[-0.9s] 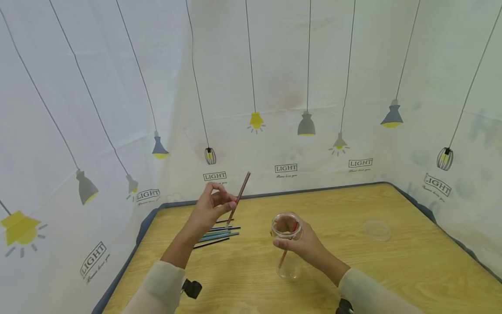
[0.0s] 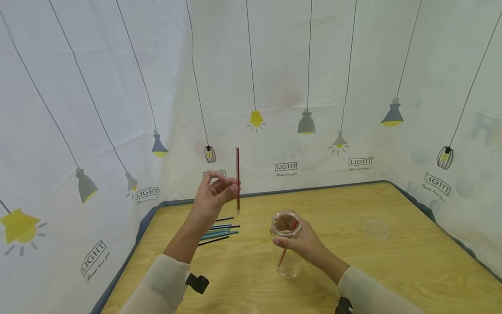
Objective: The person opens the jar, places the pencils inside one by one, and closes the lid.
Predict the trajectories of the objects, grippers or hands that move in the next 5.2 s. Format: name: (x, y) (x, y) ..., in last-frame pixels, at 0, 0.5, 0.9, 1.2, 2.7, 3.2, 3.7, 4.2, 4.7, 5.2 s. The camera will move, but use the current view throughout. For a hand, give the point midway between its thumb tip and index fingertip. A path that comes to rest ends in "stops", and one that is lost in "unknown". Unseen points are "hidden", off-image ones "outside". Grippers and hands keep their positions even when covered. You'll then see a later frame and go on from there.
red pencil: (238, 181) (245, 176) (256, 176) (261, 176) (275, 182) (276, 185) (276, 188) (287, 237) stops
left hand: (232, 181) (238, 177) (247, 176) (251, 175) (267, 181) (268, 184) (267, 187) (266, 180) (263, 178) (260, 182)

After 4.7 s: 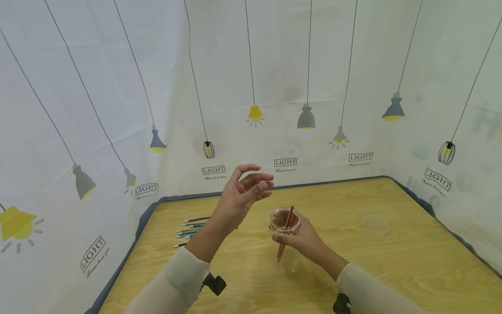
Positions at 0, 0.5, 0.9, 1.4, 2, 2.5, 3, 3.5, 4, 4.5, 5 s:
left hand: (262, 175) (259, 178) (253, 183) (242, 189) (232, 197) (230, 211) (215, 222) stops

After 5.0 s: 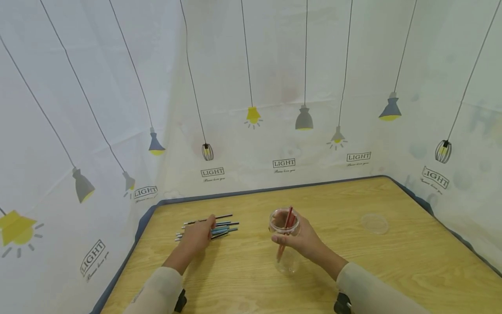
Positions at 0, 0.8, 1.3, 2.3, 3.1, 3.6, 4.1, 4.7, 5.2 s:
black pencil: (203, 240) (219, 222) (225, 216) (244, 193) (251, 178) (259, 177) (265, 180) (267, 183) (267, 185)
left hand: (216, 227) (224, 212) (229, 204) (239, 183) (239, 171) (247, 169) (253, 171) (255, 174) (256, 176)

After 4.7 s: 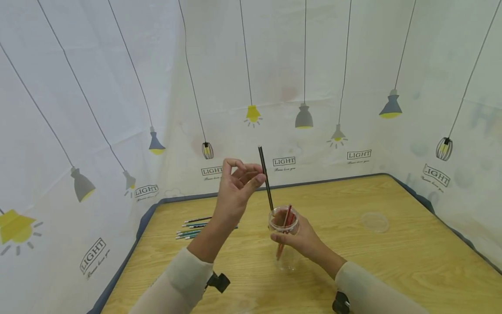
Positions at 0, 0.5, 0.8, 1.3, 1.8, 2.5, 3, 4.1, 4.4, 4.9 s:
black pencil: (267, 181) (267, 183) (268, 187) (278, 242) stops
left hand: (254, 172) (255, 174) (255, 174) (252, 167) (252, 169) (249, 169) (246, 169) (242, 177) (242, 183) (237, 190)

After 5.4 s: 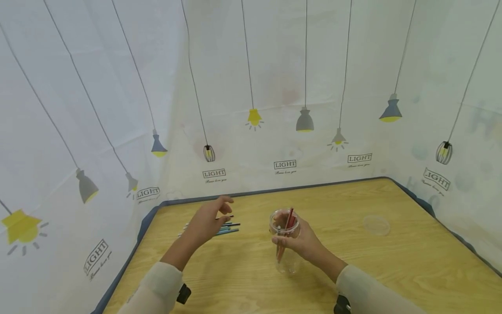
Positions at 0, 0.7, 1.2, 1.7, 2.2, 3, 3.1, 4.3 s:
dark teal pencil: hidden (207, 233) (207, 233) (207, 233) (207, 233) (207, 233) (208, 232) (229, 198)
left hand: (235, 207) (217, 222) (216, 226) (216, 227) (217, 227) (218, 227) (218, 226) (231, 194)

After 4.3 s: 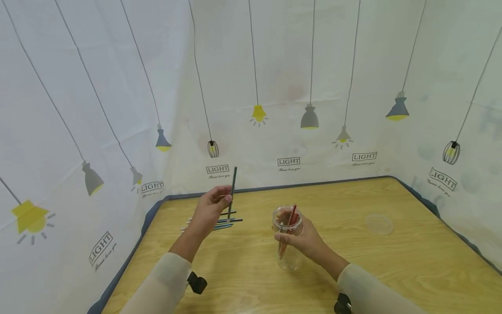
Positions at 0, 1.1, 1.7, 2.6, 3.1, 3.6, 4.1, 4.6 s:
dark teal pencil: (232, 194) (254, 174) (263, 175) (273, 182) (275, 183) (274, 183) (282, 239) (282, 239)
left hand: (234, 191) (254, 173) (263, 176) (272, 182) (272, 182) (273, 181) (265, 167) (259, 168)

